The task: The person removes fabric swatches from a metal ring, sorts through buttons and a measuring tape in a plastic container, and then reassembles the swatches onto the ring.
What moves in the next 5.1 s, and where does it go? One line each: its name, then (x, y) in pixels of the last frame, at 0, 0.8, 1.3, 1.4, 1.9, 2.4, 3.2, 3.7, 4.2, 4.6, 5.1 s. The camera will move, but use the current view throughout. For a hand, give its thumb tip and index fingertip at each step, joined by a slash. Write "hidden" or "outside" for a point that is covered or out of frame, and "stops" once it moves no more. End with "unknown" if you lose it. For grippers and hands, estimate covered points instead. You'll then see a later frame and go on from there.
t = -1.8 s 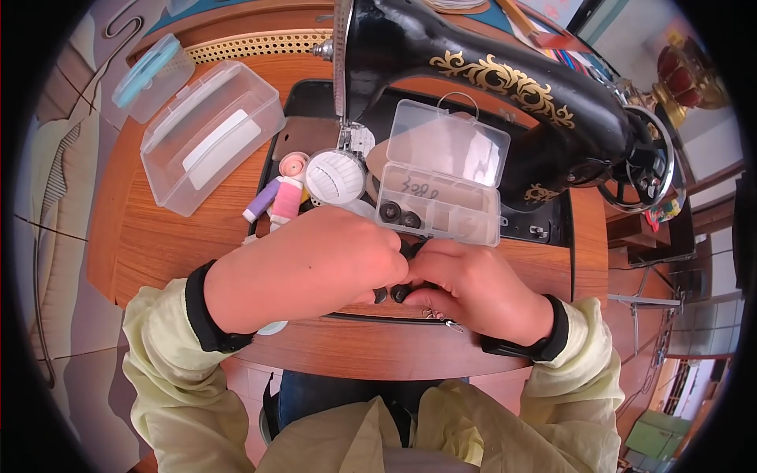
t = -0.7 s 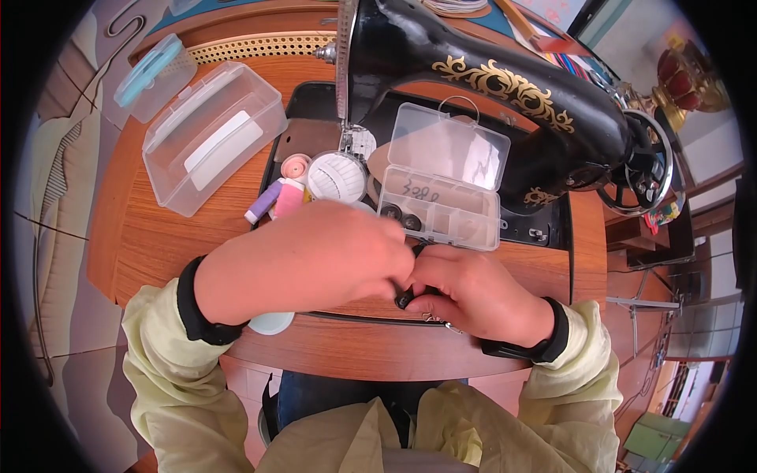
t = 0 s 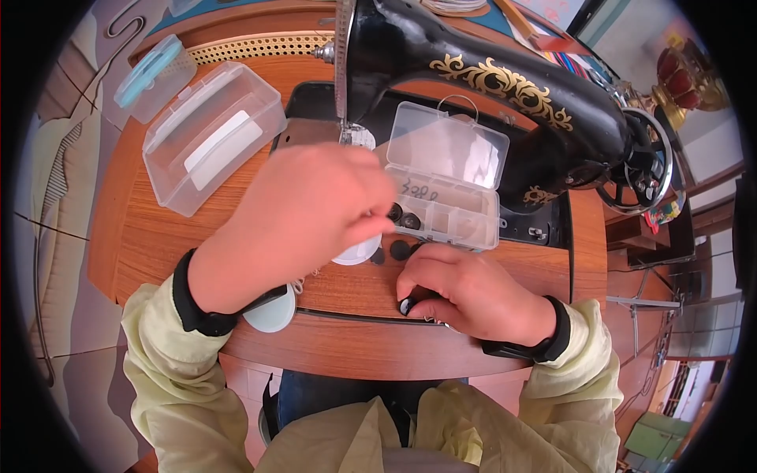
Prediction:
black button: hidden (435, 285) (433, 281) (436, 281) (487, 223) hidden hidden (461, 224) stops
flat black button: (400, 250) (400, 250) (400, 250) (400, 250) (400, 250) (400, 250) hidden hidden hidden hidden (477, 230)
small flat black button: (415, 248) (415, 248) (415, 248) (415, 248) (415, 248) hidden hidden hidden (480, 238) (481, 239) (489, 240)
round translucent lid: (357, 247) (357, 247) (338, 245) (338, 246) (345, 241) stops
left hand: (370, 231)/(365, 213) (344, 259)/(362, 210) (333, 255)/(340, 210) (333, 253)/(339, 209) (344, 211)/(351, 195) (363, 213)/(380, 190) (372, 263)/(384, 254) (372, 257)/(376, 255) (362, 257)/(364, 254) (401, 255)/(408, 246) (458, 234)/(464, 222)
right hand: (420, 313)/(413, 294) (443, 228)/(441, 199) (451, 295)/(447, 279) (451, 290)/(448, 274) (499, 221)/(498, 212) (454, 269)/(432, 248) (452, 276)/(448, 265) (449, 289)/(436, 268) (499, 242)/(497, 230) (500, 254)/(503, 244) (508, 250)/(517, 235)

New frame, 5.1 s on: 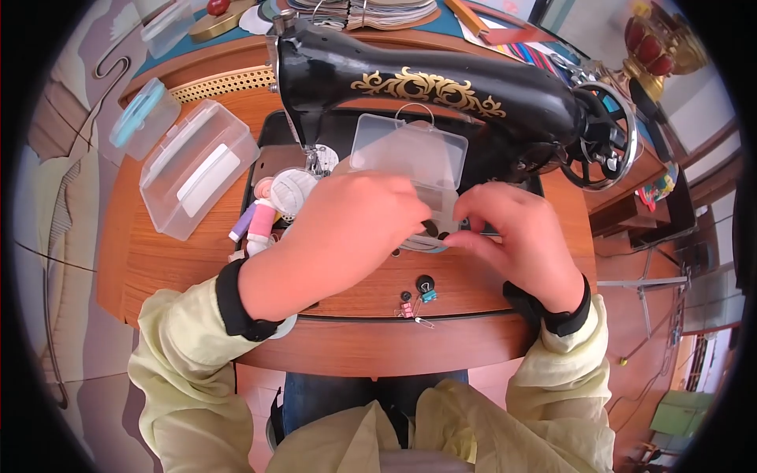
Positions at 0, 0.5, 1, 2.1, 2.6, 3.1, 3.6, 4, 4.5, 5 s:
rimmed black button: (425, 284) (424, 288) hidden hidden (398, 219) stops
tiny black button: (406, 296) hidden hidden hidden (417, 222) hidden hidden hidden hidden hidden
tiny dark button: (396, 252) (396, 252) (396, 252) (396, 252) (396, 252) (393, 251) (422, 269) (450, 287) hidden hidden
left hand: (408, 232)/(413, 220) (392, 302)/(401, 296) (399, 297)/(399, 293) (395, 243)/(393, 231) (388, 215)/(388, 206) (354, 237)/(348, 216) (328, 278)/(330, 263) (318, 261)/(323, 254) (319, 263)/(320, 255) (312, 257)/(319, 255)
right hand: (460, 242)/(465, 226) (445, 278)/(437, 277) (438, 284)/(438, 275) (435, 224)/(431, 213) (437, 231)/(433, 221) (422, 263)/(413, 252) (413, 264)/(412, 255) (430, 254)/(428, 245) (461, 292)/(463, 285) (444, 259)/(441, 252)

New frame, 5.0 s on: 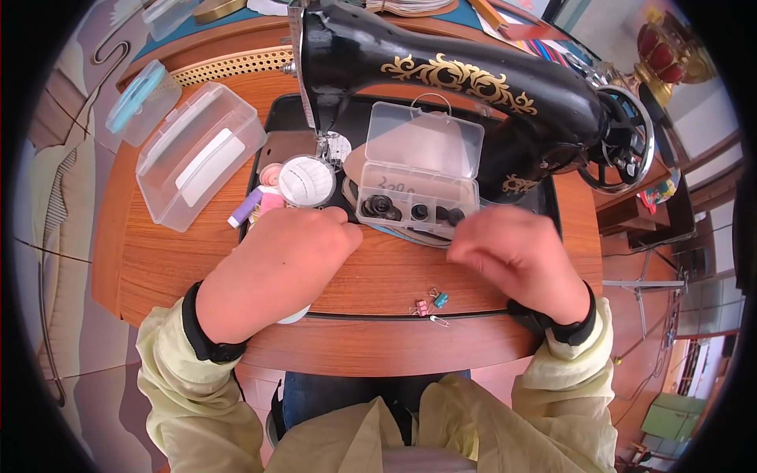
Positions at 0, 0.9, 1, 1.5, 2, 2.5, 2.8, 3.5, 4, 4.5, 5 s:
pink binder clip: (421, 307) (421, 307) (421, 307) (427, 310) (476, 184) (451, 193) (444, 193) stops
teal binder clip: (440, 299) (440, 299) (440, 302) (441, 308) (485, 188) (464, 190) (454, 191) (457, 198) stops
silver safety pin: (440, 320) (440, 320) (440, 320) (440, 320) (440, 320) (440, 320) (440, 320) (440, 315) (437, 267) hidden hidden
left hand: (325, 252)/(333, 250) (326, 247)/(329, 241) (325, 246)/(329, 241) (325, 248)/(330, 238) (321, 249)/(326, 239) (319, 250)/(324, 238) (320, 251)/(325, 238) (321, 250)/(326, 237) (321, 251)/(326, 238) (320, 251)/(325, 237) (315, 249)/(319, 236)
right hand: (467, 258)/(466, 250) (448, 302)/(423, 282) (447, 320)/(423, 296) (441, 319)/(440, 303) (470, 195)/(479, 185) (465, 191)/(467, 176) (465, 194)/(472, 176) (456, 303)/(457, 302) (456, 262)/(458, 254) (483, 196)/(477, 178) (487, 191)/(488, 156)

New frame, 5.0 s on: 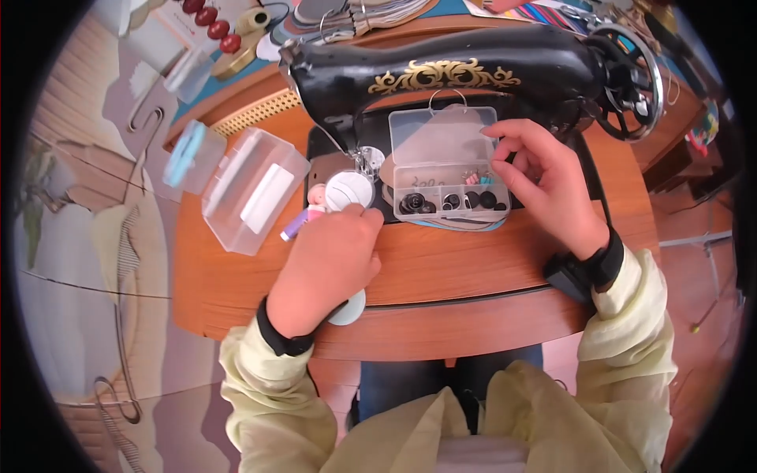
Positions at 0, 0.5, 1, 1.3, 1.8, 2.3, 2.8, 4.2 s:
round white needle case: (349, 192) (349, 192) (349, 192) (349, 192) (349, 192) (349, 192) (349, 192) (300, 185)
round translucent lid: hidden (356, 249) (316, 233) (278, 221) (259, 242) (320, 269) (349, 268) (337, 272)
left hand: (364, 250)/(364, 238) (366, 257)/(367, 226) (304, 216)/(310, 195) (267, 207)/(266, 190) (263, 221)/(260, 205) (297, 287)/(303, 266) (352, 304)/(353, 288) (293, 178)/(298, 174)
right hand: (503, 168)/(491, 136) (512, 166)/(502, 137) (513, 167)/(503, 140) (510, 167)/(499, 145) (502, 164)/(492, 145) (501, 166)/(491, 149) (499, 165)/(489, 149) (389, 290)/(367, 266)

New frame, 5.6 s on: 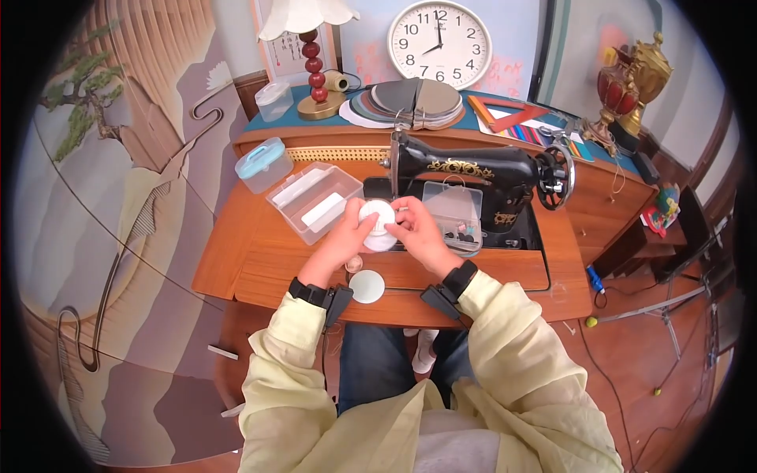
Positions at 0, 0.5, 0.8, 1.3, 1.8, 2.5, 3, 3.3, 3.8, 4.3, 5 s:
round white needle case: (377, 219) (356, 197) (320, 185) (325, 199) (325, 199) (325, 199) hidden hidden hidden hidden hidden
round translucent lid: (380, 235) (356, 197) (320, 185) (325, 199) (325, 199) (325, 199) hidden hidden hidden hidden hidden
pale green disc: (367, 286) (367, 286) (367, 286) (367, 287) (358, 193) (313, 203) stops
rolled measuring tape: (354, 264) (354, 264) (354, 264) (354, 264) (353, 255) (353, 243) (350, 203) (354, 199) (357, 199) (361, 186) (353, 184)
left hand: (377, 219)/(369, 209) (348, 200)/(352, 183) (315, 183)/(314, 168) (358, 239)/(364, 225) (359, 269)/(361, 249) (355, 252)/(354, 241) (352, 206)/(350, 197) (352, 198)/(356, 195) (345, 194)/(346, 196) (341, 194)/(342, 196) (347, 192)/(350, 182)
right hand: (386, 228)/(390, 208) (373, 208)/(377, 203) (365, 259)/(370, 241) (367, 283)/(365, 259) (367, 189)/(364, 177) (358, 232)/(351, 215) (350, 209)/(357, 210) (355, 205)/(362, 201) (358, 202)/(361, 195) (360, 188)/(362, 181) (358, 187)/(359, 177)

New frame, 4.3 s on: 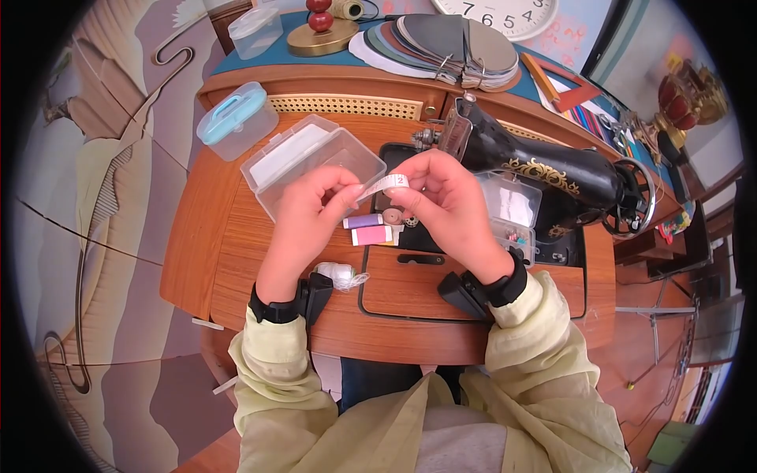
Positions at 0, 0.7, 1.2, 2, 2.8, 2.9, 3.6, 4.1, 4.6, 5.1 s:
rolled measuring tape: (394, 183) (381, 182) (384, 190) (370, 184) hidden hidden hidden hidden hidden hidden
purple thread spool: (363, 221) (363, 221) (363, 221) (363, 221) (363, 232) (366, 213) (340, 176) stops
pink thread spool: (371, 235) (371, 235) (371, 235) (371, 235) (372, 239) (376, 221) hidden hidden hidden hidden
yellow thread spool: hidden hidden hidden (344, 240) (344, 240) (344, 240) (356, 213) (358, 229) (347, 213) (330, 188)
left hand: (356, 190)/(357, 190) (369, 193)/(374, 175) (378, 204)/(385, 182) (359, 194)/(365, 172) (341, 194)/(335, 182) (325, 185)/(321, 177) (336, 189)/(327, 186) (336, 192)/(324, 192) (333, 192)/(323, 193) (327, 191)/(316, 191)
right hand: (393, 191)/(397, 178) (391, 191)/(393, 170) (388, 193)/(394, 188) (385, 195)/(398, 183) (371, 241)/(366, 228) (371, 225)/(366, 210) (396, 227)/(372, 204) (390, 235)/(371, 209) (398, 241)/(383, 223) (354, 187)/(348, 173)

